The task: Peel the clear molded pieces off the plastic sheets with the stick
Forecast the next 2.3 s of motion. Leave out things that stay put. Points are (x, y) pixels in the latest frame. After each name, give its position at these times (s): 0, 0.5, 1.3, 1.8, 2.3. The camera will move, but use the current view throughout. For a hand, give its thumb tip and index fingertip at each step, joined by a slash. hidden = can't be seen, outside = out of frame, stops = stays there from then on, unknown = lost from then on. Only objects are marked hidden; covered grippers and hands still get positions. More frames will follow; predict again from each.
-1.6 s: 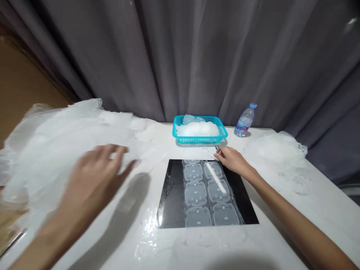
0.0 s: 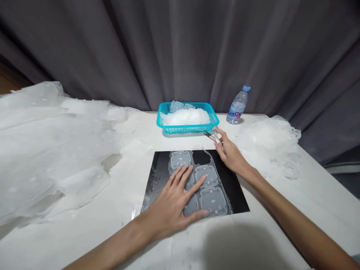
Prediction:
white stick tool: (217, 139) (204, 154) (197, 160) (204, 166) (201, 169)
left hand: (202, 209)/(205, 175) (183, 178)/(181, 166) stops
right hand: (218, 144)/(213, 133) (205, 153)/(200, 142) (189, 157)/(187, 169) (185, 169)/(187, 170) (184, 171)/(182, 171)

